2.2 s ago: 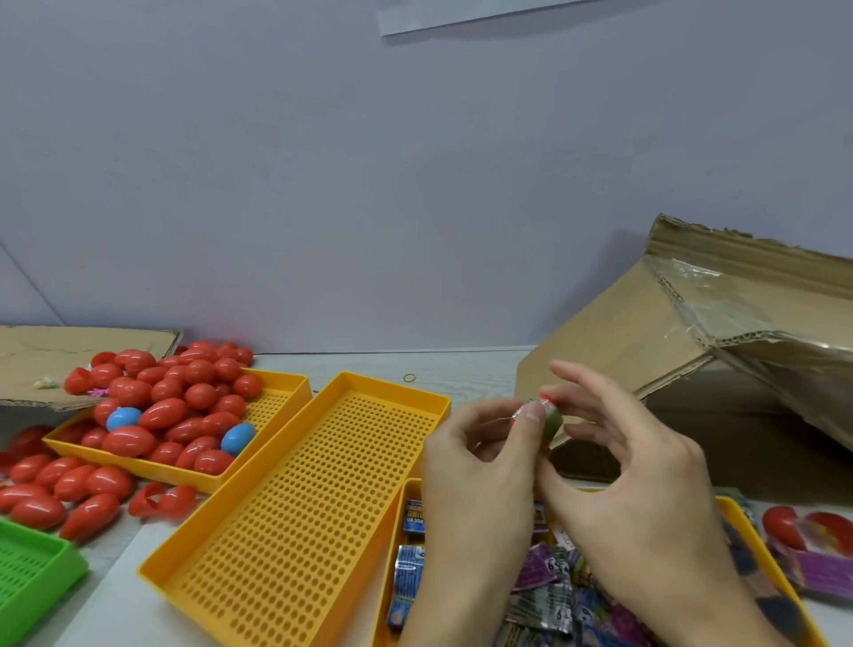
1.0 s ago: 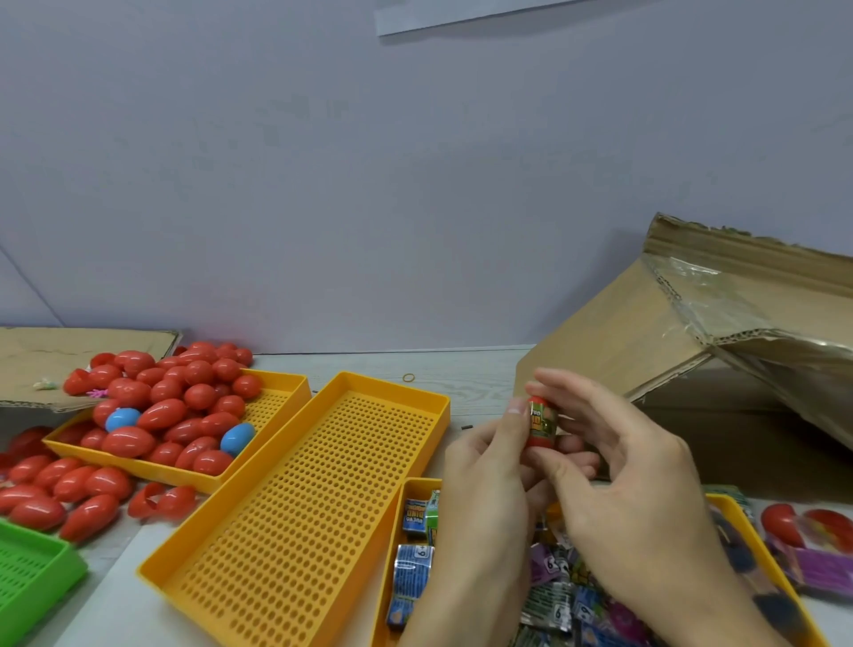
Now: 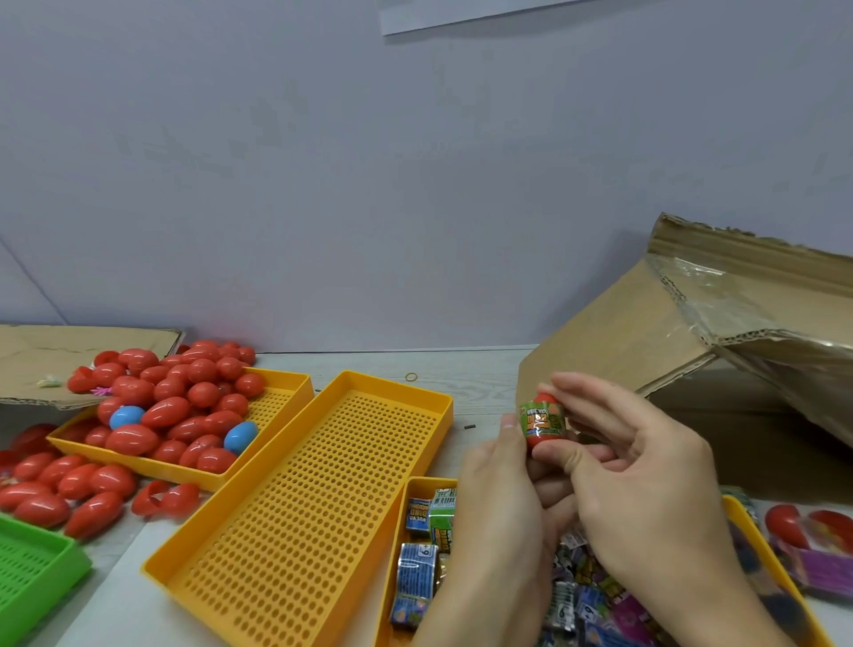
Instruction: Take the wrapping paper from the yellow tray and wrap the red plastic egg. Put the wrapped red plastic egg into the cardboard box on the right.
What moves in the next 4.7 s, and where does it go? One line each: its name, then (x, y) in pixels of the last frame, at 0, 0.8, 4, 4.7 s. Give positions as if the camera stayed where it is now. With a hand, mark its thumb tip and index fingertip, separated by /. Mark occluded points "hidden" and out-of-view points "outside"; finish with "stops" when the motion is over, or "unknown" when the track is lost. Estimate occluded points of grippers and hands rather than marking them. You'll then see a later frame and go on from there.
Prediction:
left hand: (514, 411)/(581, 433) (500, 401)/(576, 424) (244, 345)/(248, 338) (539, 386)/(529, 344)
right hand: (541, 450)/(541, 385) (529, 456)/(537, 390) (548, 435)/(515, 415) (551, 403)/(525, 397)

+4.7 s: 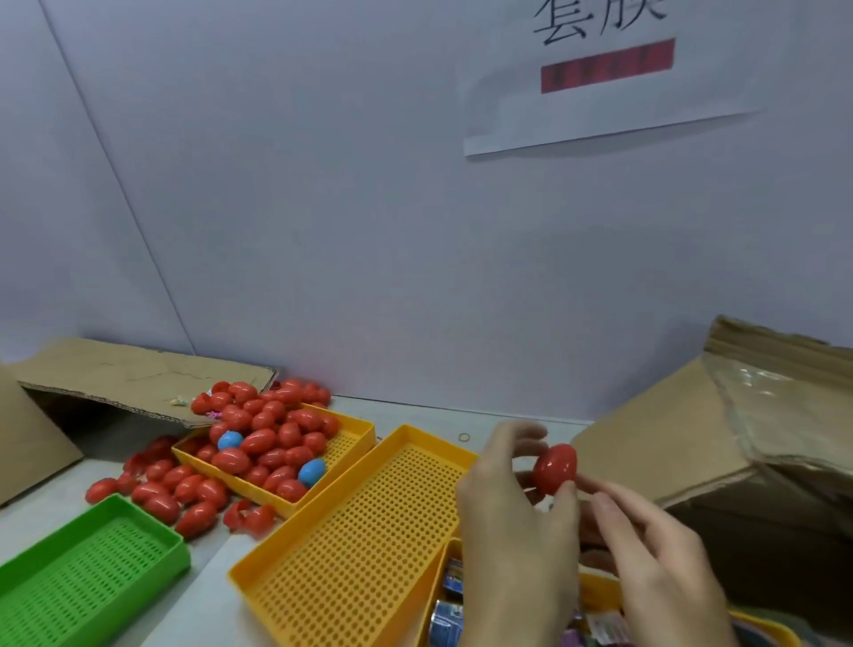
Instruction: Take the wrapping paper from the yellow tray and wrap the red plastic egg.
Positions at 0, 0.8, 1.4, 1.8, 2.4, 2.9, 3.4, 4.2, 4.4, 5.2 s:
red plastic egg: (556, 468) (543, 509) (534, 498) (510, 489) (511, 485) (502, 489) (480, 484) (486, 486) (486, 486) (480, 490)
pink printed wrapper sleeve: hidden (529, 645) (529, 645) (529, 645) (529, 645) (529, 645) (529, 645) outside (510, 644) (524, 609)
left hand: (576, 473)/(566, 435) (578, 522)/(560, 488) (547, 491)/(536, 467) (499, 484)/(523, 473) (501, 486)/(527, 481) (522, 494)/(503, 465) (500, 482)/(488, 458) (505, 485)/(494, 458) (504, 487)/(493, 459) (492, 481)/(495, 460)
right hand: (589, 491)/(563, 481) (576, 511)/(531, 488) (592, 500)/(552, 483) (599, 498)/(562, 483) (596, 497)/(559, 480) (600, 501)/(568, 483) (506, 630)/(495, 611) outside/(487, 634) outside/(503, 646) (542, 568)/(535, 583)

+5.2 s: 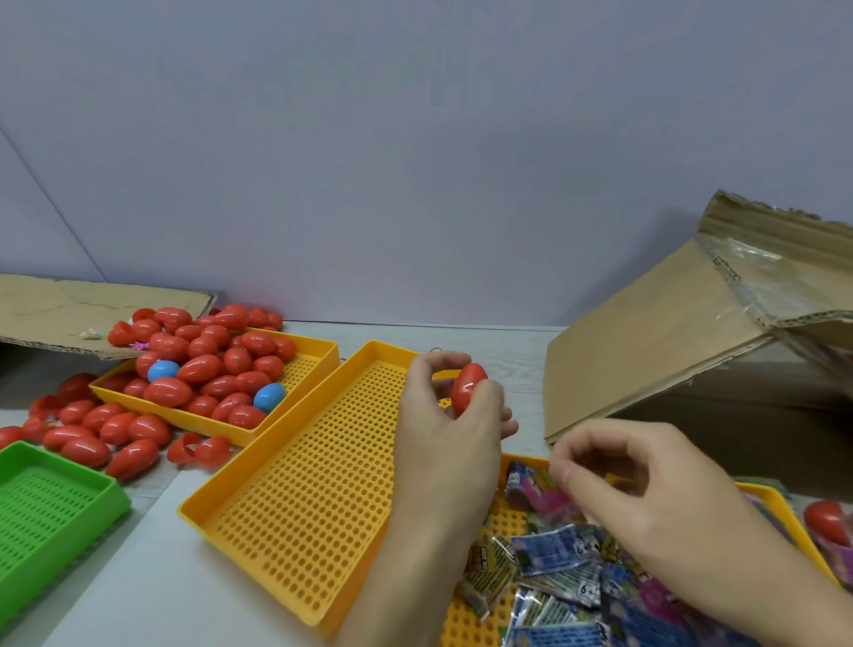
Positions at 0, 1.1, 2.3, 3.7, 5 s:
red plastic egg: (469, 390) (504, 428) (495, 419) (501, 409) (507, 421)
pink printed wrapper sleeve: (549, 498) (583, 428) (570, 409) (584, 406) (578, 406)
left hand: (482, 379)/(485, 356) (601, 422)/(575, 442) (557, 405)/(562, 400) (569, 383)/(572, 385) (585, 411)/(566, 414)
right hand: (544, 459)/(539, 475) (600, 420)/(591, 370) (575, 427)/(558, 376) (600, 402)/(590, 359) (583, 393)/(564, 360)

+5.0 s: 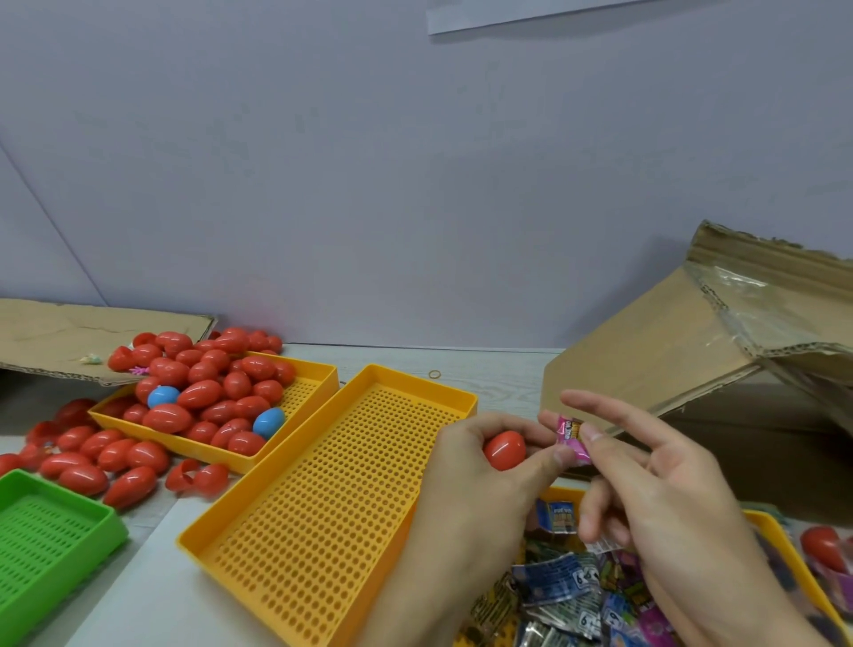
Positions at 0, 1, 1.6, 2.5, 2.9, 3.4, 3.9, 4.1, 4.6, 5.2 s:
red plastic egg: (505, 450) (489, 438) (471, 431) (495, 446) (518, 442) (500, 431) (504, 440) (501, 437) (498, 438) (509, 443)
pink printed wrapper sleeve: (573, 440) (559, 431) (532, 421) (561, 447) (594, 437) (569, 459) (558, 464) (562, 456) (553, 458) (564, 453)
left hand: (581, 440)/(563, 442) (559, 420)/(546, 420) (528, 406)/(531, 405) (547, 410)/(570, 407) (599, 459)/(593, 417) (567, 427)/(565, 401) (562, 437)/(570, 399) (548, 441)/(557, 401) (533, 437)/(557, 409) (558, 438)/(555, 442)
right hand: (579, 420)/(560, 389) (585, 417)/(559, 372) (597, 432)/(570, 417) (593, 426)/(554, 396) (611, 424)/(577, 386) (582, 438)/(545, 411) (581, 434)/(553, 459) (583, 439)/(557, 453) (568, 450)/(533, 463) (581, 449)/(552, 450)

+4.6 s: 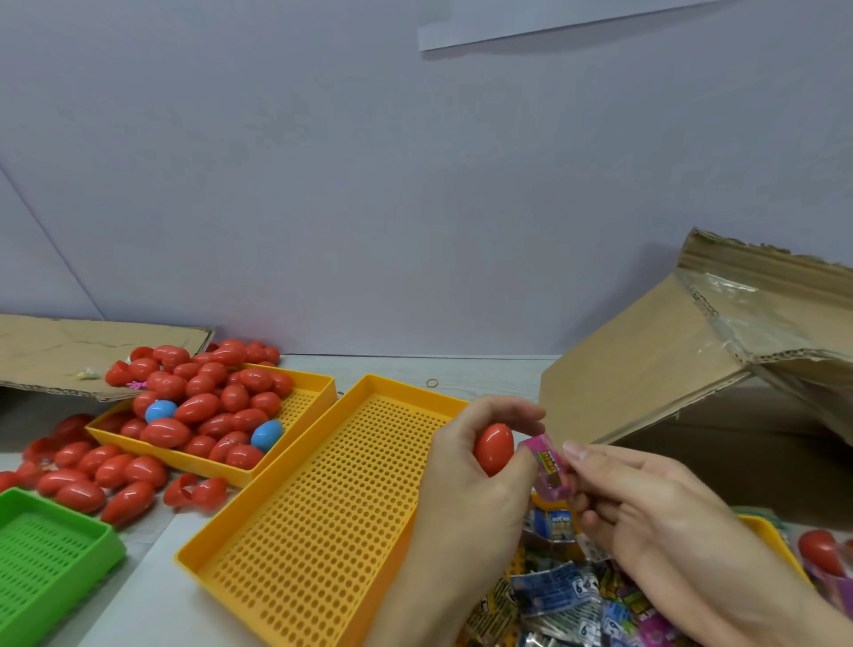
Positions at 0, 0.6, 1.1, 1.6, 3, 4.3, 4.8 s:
red plastic egg: (494, 448) (506, 453) (524, 444) (536, 439) (525, 456) (533, 443) (532, 443)
pink printed wrapper sleeve: (549, 467) (560, 462) (582, 436) (577, 432) (562, 443) stops
left hand: (530, 446)/(553, 418) (555, 447)/(551, 451) (548, 441)/(546, 412) (560, 440)/(546, 421) (540, 448)/(545, 450) (560, 447)/(546, 413) (555, 452)/(536, 414)
right hand: (564, 459)/(530, 472) (577, 458)/(548, 459) (602, 423)/(578, 411) (597, 427)/(577, 413) (584, 442)/(562, 415) (578, 445)/(566, 419) (566, 455)/(567, 417)

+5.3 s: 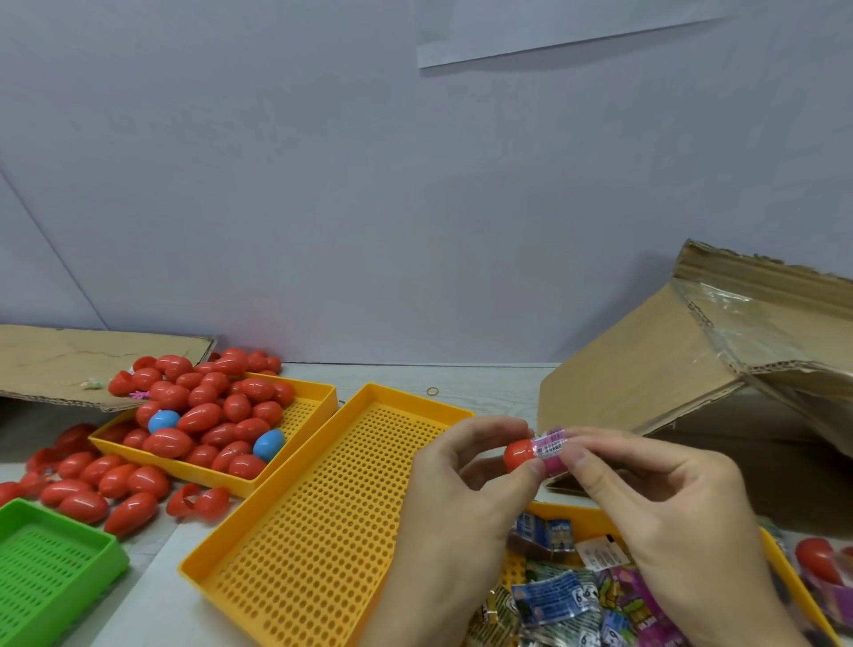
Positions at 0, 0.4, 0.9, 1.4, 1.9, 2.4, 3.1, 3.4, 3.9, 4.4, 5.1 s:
pink printed wrapper sleeve: (553, 452) (560, 460) (562, 456) (553, 458) (542, 438) (546, 447) (537, 445) (541, 441) (546, 447) (544, 436) (536, 438)
left hand: (549, 463)/(537, 428) (560, 474)/(556, 441) (565, 473)/(552, 437) (565, 466)/(566, 450) (552, 445)/(548, 433) (556, 447)/(548, 449) (562, 449)/(552, 428) (555, 445)/(554, 431) (526, 428)/(556, 434) (561, 435)/(556, 426) (553, 435)/(557, 429)
right hand: (571, 468)/(557, 438) (572, 456)/(549, 437) (580, 453)/(556, 430) (564, 462)/(539, 440) (524, 485)/(536, 431) (526, 492)/(542, 435) (524, 502)/(523, 427) (527, 492)/(525, 422) (519, 493)/(530, 421) (528, 483)/(539, 415) (525, 493)/(531, 413)

